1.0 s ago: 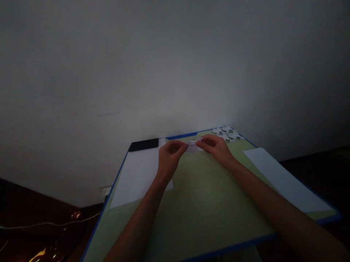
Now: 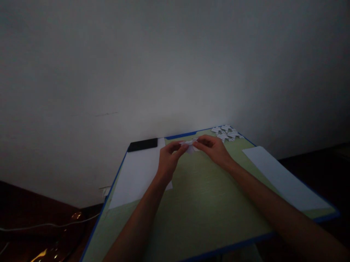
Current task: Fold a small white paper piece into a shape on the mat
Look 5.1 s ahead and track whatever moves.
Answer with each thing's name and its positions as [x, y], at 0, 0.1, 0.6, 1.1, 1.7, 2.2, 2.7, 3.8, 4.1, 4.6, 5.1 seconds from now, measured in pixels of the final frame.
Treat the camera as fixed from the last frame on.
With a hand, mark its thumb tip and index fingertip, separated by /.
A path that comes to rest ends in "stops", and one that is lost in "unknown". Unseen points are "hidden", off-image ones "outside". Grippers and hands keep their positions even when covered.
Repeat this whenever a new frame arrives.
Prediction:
right hand: [193, 144]/[195, 144] [193, 144]/[195, 145] [194, 146]/[196, 146] [193, 145]/[195, 147] [191, 147]/[190, 145] [191, 147]/[190, 146] [190, 148]/[190, 147] [189, 149]/[190, 151] [188, 149]/[190, 150] [188, 150]/[191, 154] [190, 148]/[192, 154]

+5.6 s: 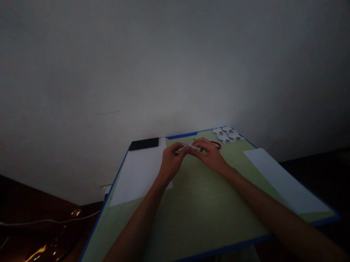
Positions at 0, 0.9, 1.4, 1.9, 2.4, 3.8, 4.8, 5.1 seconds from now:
white origami paper frog: [190, 148] [189, 149] [188, 157] [190, 157] [193, 160] [195, 163] [187, 157] [189, 159]
left hand: [190, 147]/[189, 150] [186, 151]/[187, 149] [175, 156]/[181, 148] [178, 153]/[182, 151] [180, 154]/[183, 152] [181, 154]/[184, 152] [172, 149]/[175, 148] [171, 149]/[175, 148]
right hand: [189, 151]/[190, 151] [191, 152]/[191, 150] [195, 158]/[189, 157] [195, 161]/[189, 156] [198, 164]/[194, 163] [206, 170]/[200, 166] [194, 171]/[193, 156] [195, 171]/[194, 157]

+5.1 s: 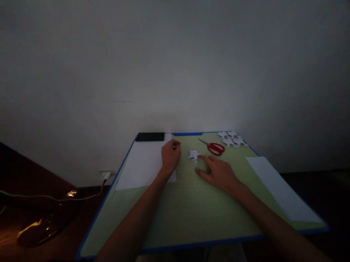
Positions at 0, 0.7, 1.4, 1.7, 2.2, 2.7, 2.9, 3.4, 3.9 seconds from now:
white origami paper frog: [194, 156] [167, 137] [167, 137] [167, 137] [166, 138] [173, 143] [197, 159] [217, 170] [216, 169]
left hand: [177, 145]/[181, 144] [174, 142]/[176, 141] [163, 140]/[166, 140] [160, 140]/[163, 140] [154, 140]/[158, 139] [156, 139]/[160, 138] [161, 137]/[165, 137] [174, 143]/[177, 143] [169, 141]/[170, 141]
right hand: [198, 169]/[198, 156] [191, 165]/[193, 151] [184, 158]/[187, 148] [185, 158]/[188, 148] [169, 143]/[170, 138] [175, 147]/[176, 142] [199, 165]/[198, 158] [223, 181]/[218, 171] [210, 173]/[214, 166]

